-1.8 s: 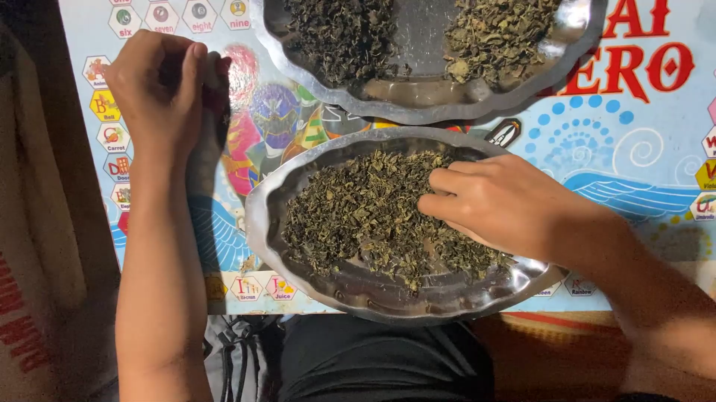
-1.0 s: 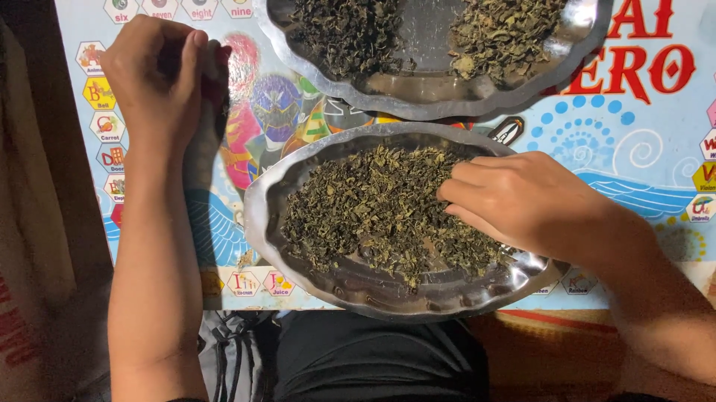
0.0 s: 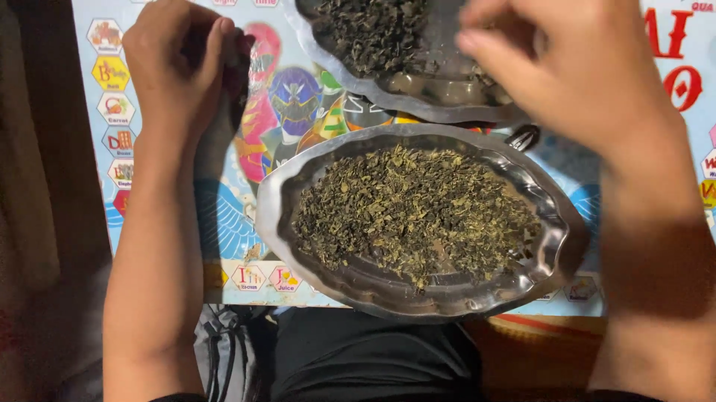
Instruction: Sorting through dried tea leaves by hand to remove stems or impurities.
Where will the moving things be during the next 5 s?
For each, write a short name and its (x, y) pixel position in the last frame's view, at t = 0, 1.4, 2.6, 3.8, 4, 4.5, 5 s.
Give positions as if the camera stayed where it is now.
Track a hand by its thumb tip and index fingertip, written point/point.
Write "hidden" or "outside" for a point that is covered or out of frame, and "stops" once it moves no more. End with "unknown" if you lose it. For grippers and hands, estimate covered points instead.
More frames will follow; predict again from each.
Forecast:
dried tea leaf piece: (460, 32) (425, 22) hidden hidden hidden hidden hidden
right hand: (470, 39)/(472, 25) (438, 27)/(441, 17) unknown

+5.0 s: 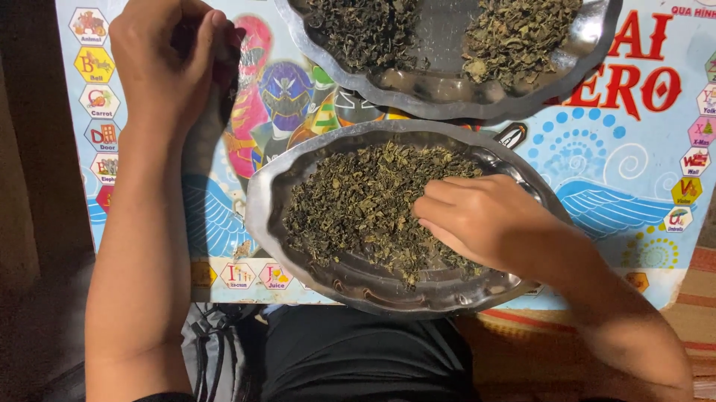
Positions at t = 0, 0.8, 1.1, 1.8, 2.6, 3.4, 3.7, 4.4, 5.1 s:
right hand: (425, 218)/(438, 222) (568, 67)/(556, 67) (490, 127)/(488, 121) (408, 223)/(418, 226) (522, 83)/(517, 84) (384, 168)/(404, 161) (392, 163)/(402, 161) (405, 151)/(409, 158) (522, 160)/(517, 157)

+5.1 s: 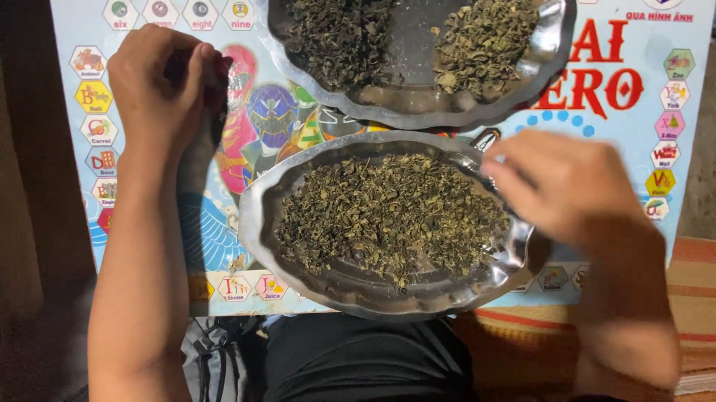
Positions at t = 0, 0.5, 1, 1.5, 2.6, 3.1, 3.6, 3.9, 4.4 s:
right hand: (497, 163)/(493, 161) (429, 230)/(437, 238) (446, 212)/(447, 202) (523, 96)/(525, 99) (478, 164)/(478, 166) (426, 190)/(431, 203) (419, 237)/(411, 243) (416, 239)/(409, 247) (474, 158)/(474, 158)

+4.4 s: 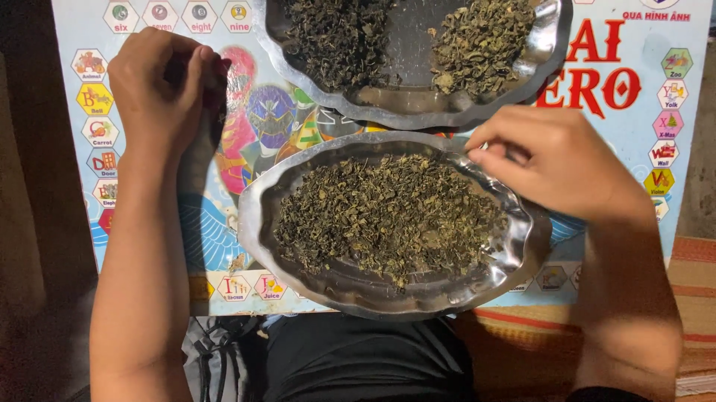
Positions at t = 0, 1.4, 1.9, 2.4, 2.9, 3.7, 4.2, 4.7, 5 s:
dried tea leaf piece: hidden hidden hidden hidden hidden (369, 205) (427, 117) hidden hidden
right hand: (471, 158)/(471, 158) (444, 194)/(440, 188) (428, 186)/(443, 187) (366, 69)/(370, 51) (380, 213)/(381, 212) (376, 206)/(370, 202) (429, 115)/(434, 116) (362, 88)/(367, 94) (349, 207)/(351, 213)

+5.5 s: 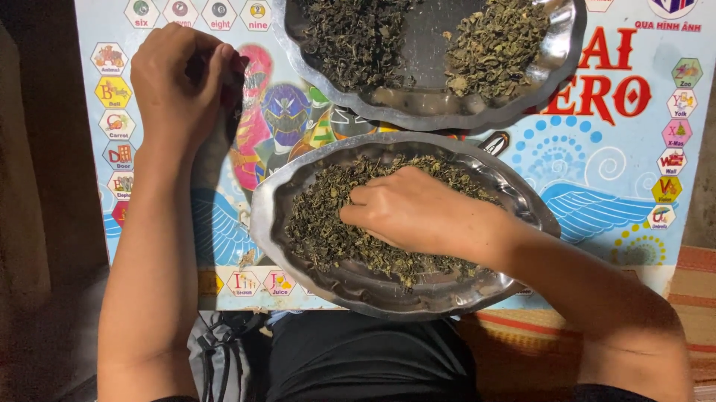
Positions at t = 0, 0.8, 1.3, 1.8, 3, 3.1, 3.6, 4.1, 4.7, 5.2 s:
right hand: (365, 221)/(368, 223) (487, 99)/(479, 103) (474, 167)/(472, 166) (378, 238)/(390, 237) (436, 232)/(446, 232) (428, 237)/(434, 237) (394, 245)/(382, 250) (377, 242)/(389, 241) (455, 128)/(465, 125) (353, 233)/(355, 236)

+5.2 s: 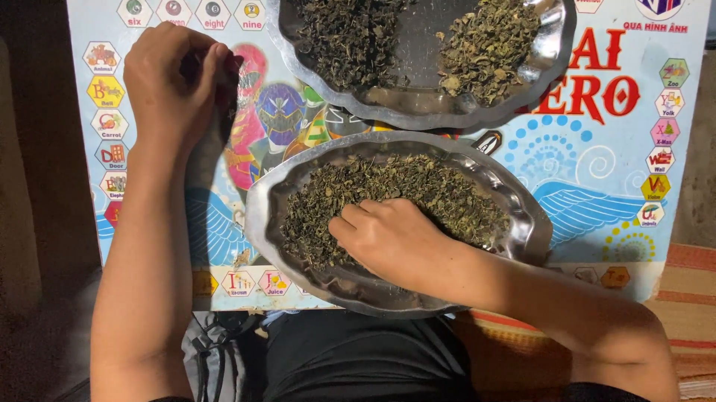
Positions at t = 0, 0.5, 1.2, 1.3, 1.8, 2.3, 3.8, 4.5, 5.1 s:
dried tea leaf piece: hidden hidden hidden hidden hidden hidden hidden (400, 157) (412, 72)
right hand: (348, 232)/(350, 235) (358, 224)/(346, 225) (359, 103)/(360, 107) (342, 156)/(346, 160) (343, 221)/(348, 228) (335, 216)/(344, 222) (394, 190)/(394, 188) (404, 154)/(402, 156) (415, 66)/(416, 68)

